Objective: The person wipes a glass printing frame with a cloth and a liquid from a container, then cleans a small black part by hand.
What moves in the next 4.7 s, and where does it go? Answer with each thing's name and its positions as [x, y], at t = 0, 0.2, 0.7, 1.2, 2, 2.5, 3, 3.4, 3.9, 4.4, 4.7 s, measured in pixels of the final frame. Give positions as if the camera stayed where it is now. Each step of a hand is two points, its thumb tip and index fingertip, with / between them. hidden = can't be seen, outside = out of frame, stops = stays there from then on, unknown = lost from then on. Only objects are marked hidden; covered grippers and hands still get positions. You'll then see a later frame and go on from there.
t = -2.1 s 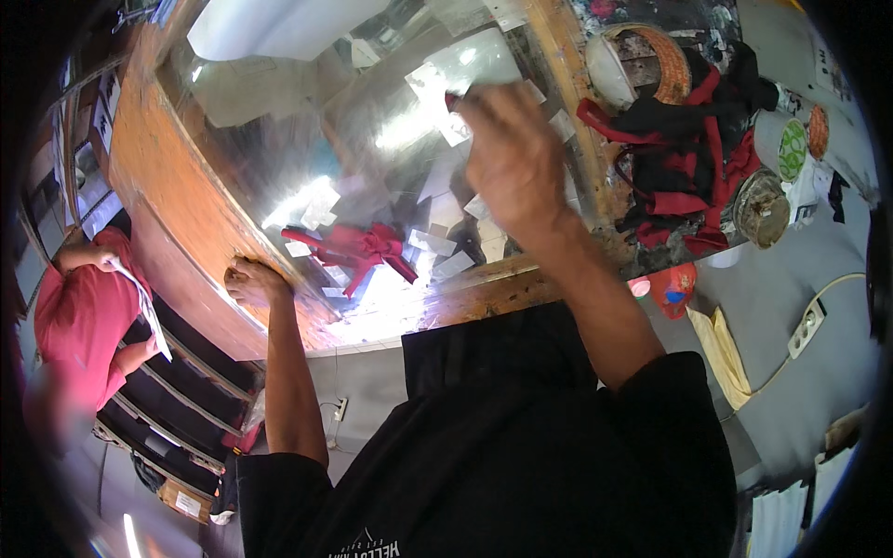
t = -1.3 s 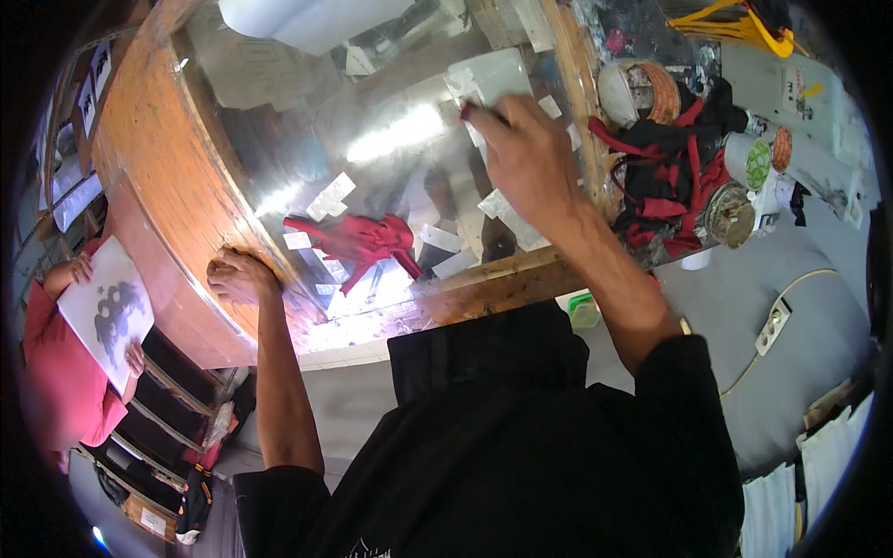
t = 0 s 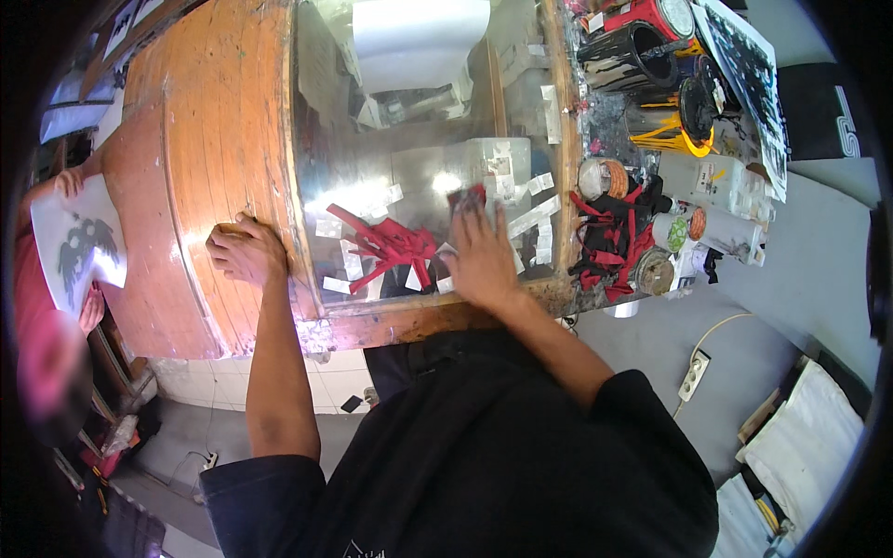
small dark red wiping cloth: [467, 198] [500, 175] [482, 203] [506, 206] [499, 200] [490, 192] [474, 217] [491, 197] [509, 169] [508, 192] [503, 178]
right hand: [445, 250]/[463, 201] [473, 226]/[492, 183] [487, 209]/[486, 203] [517, 214]/[503, 206] [510, 207]/[498, 201] [500, 194]/[493, 189] [494, 207]/[478, 204] [500, 201]/[494, 193] [522, 189]/[507, 175] [512, 204]/[503, 192] [502, 185]/[505, 178]

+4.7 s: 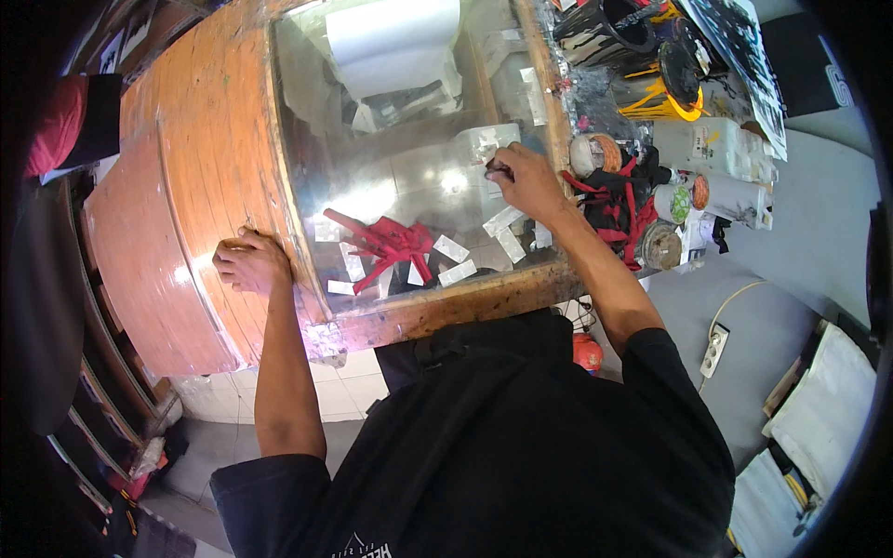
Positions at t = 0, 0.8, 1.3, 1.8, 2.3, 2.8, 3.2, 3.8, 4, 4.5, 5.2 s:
small dark red wiping cloth: [495, 166] [460, 206] [534, 177] [479, 198] [475, 204] [496, 203] [492, 199] [469, 206] [469, 201] [476, 201] [466, 207]
left hand: [243, 230]/[223, 246] [243, 230]/[224, 247] [243, 230]/[225, 246] [232, 236]/[213, 256] [232, 238]/[214, 258] [224, 236]/[209, 257] [220, 238]/[207, 256] stops
right hand: [495, 173]/[497, 166] [480, 214]/[458, 206] [532, 177]/[531, 167] [467, 193]/[477, 194] [468, 197]/[476, 194] [484, 195]/[495, 197] [493, 204]/[497, 194] [474, 217]/[476, 202] [471, 219]/[472, 197] [476, 220]/[477, 195] [461, 223]/[466, 199]

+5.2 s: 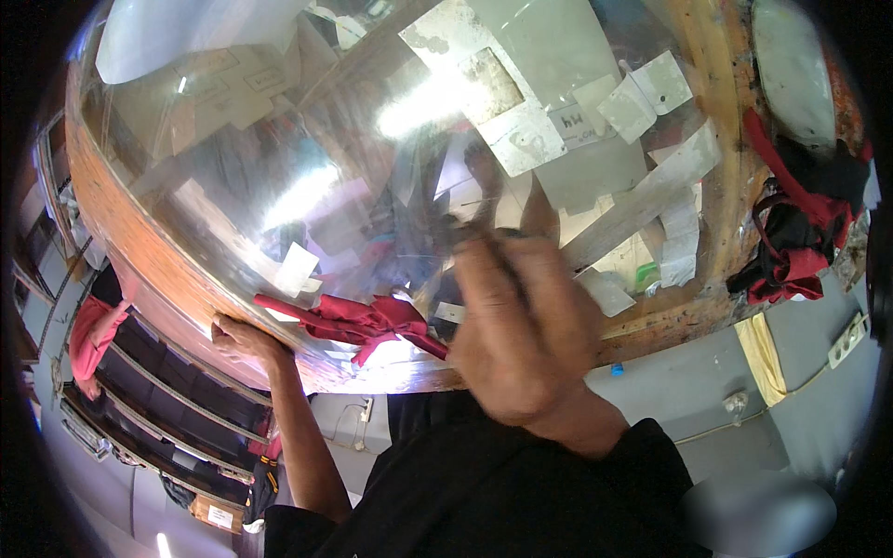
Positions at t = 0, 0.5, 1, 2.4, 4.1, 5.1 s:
small dark red wiping cloth: [474, 233] [602, 179] [499, 198] [498, 235] [536, 187] [486, 142]
left hand: [215, 315]/[222, 319] [219, 316]/[225, 320] [218, 312]/[223, 317] [221, 307]/[223, 316] [228, 296]/[229, 310] [228, 292]/[226, 307]
right hand: [473, 270]/[466, 223] [602, 215]/[595, 177] [495, 251]/[497, 206] [515, 266]/[493, 234] [560, 223]/[541, 210] [505, 221]/[492, 199]

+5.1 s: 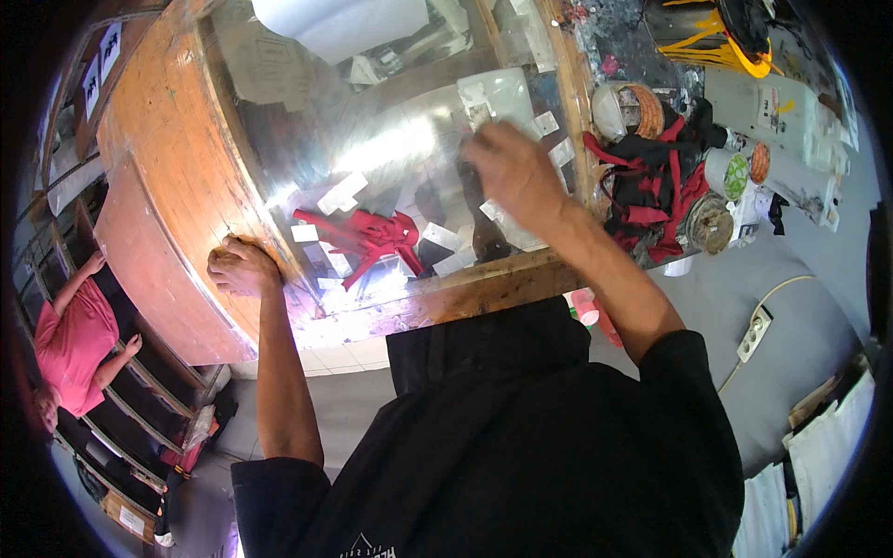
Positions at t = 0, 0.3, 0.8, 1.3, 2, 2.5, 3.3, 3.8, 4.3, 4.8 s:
small dark red wiping cloth: [472, 142] [455, 171] [471, 144] [471, 144] [471, 144] [471, 144] [460, 198] [472, 138] [497, 167] [453, 151]
translucent white plastic bottle: [806, 188] [806, 188] [806, 188] [818, 188] [591, 211] [818, 172] [811, 200] stops
right hand: [471, 184]/[468, 170] [477, 187]/[458, 175] [735, 126]/[778, 165] [786, 206]/[824, 215] [599, 244]/[624, 181] [780, 177]/[798, 178] [482, 203]/[469, 184] [492, 169]/[476, 155] [509, 171]/[488, 164] [490, 164]/[466, 158]

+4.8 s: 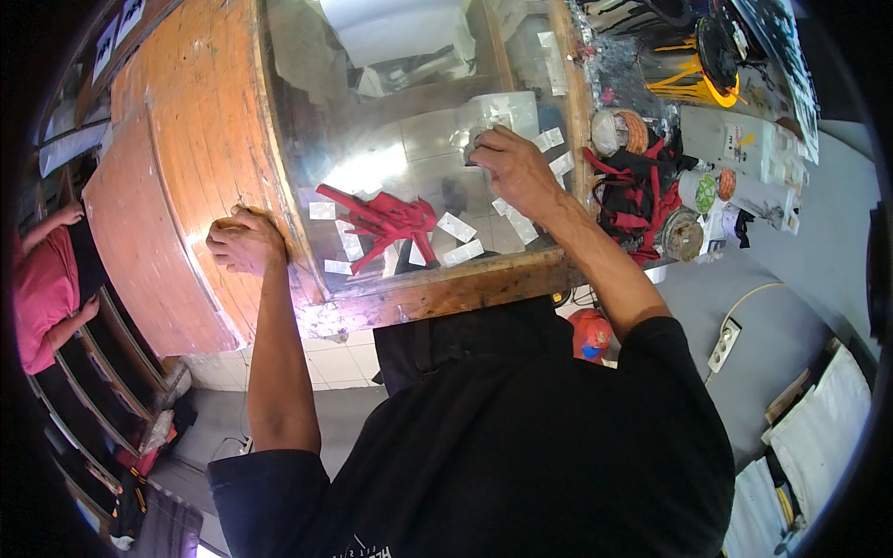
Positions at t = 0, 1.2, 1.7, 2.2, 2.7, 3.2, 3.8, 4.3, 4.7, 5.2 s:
small dark red wiping cloth: [477, 151] [510, 107] [478, 68] outside outside outside outside outside outside [406, 24]
right hand: [502, 169]/[484, 161] [522, 129]/[502, 112] [490, 123]/[469, 100] [421, 12]/outside [404, 26]/outside [395, 48]/outside outside [316, 4]/outside [384, 67]/[371, 21] [399, 96]/[403, 43]

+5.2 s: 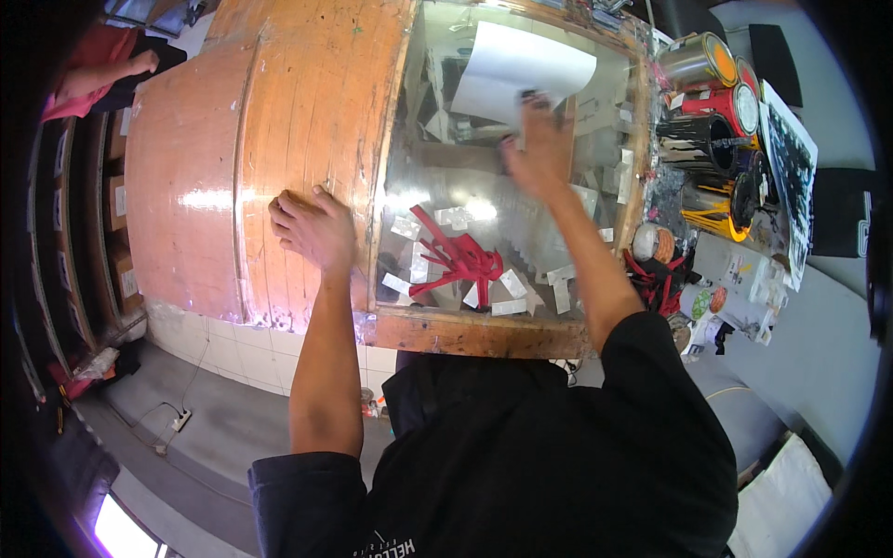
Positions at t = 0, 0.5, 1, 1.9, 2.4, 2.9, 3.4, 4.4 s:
small dark red wiping cloth: [533, 100] [405, 205] [570, 229] [443, 168] [453, 228] [435, 181] [421, 80] [613, 93]
bundle of red fabric strips: [460, 259] [480, 274] [463, 316] stops
right hand: [499, 156]/[518, 113] [388, 262]/[401, 202] [519, 252]/[556, 226] [408, 215]/[442, 166] [447, 275]/[471, 222] [434, 222]/[446, 165] [401, 119]/[425, 67] [563, 71]/[620, 80]

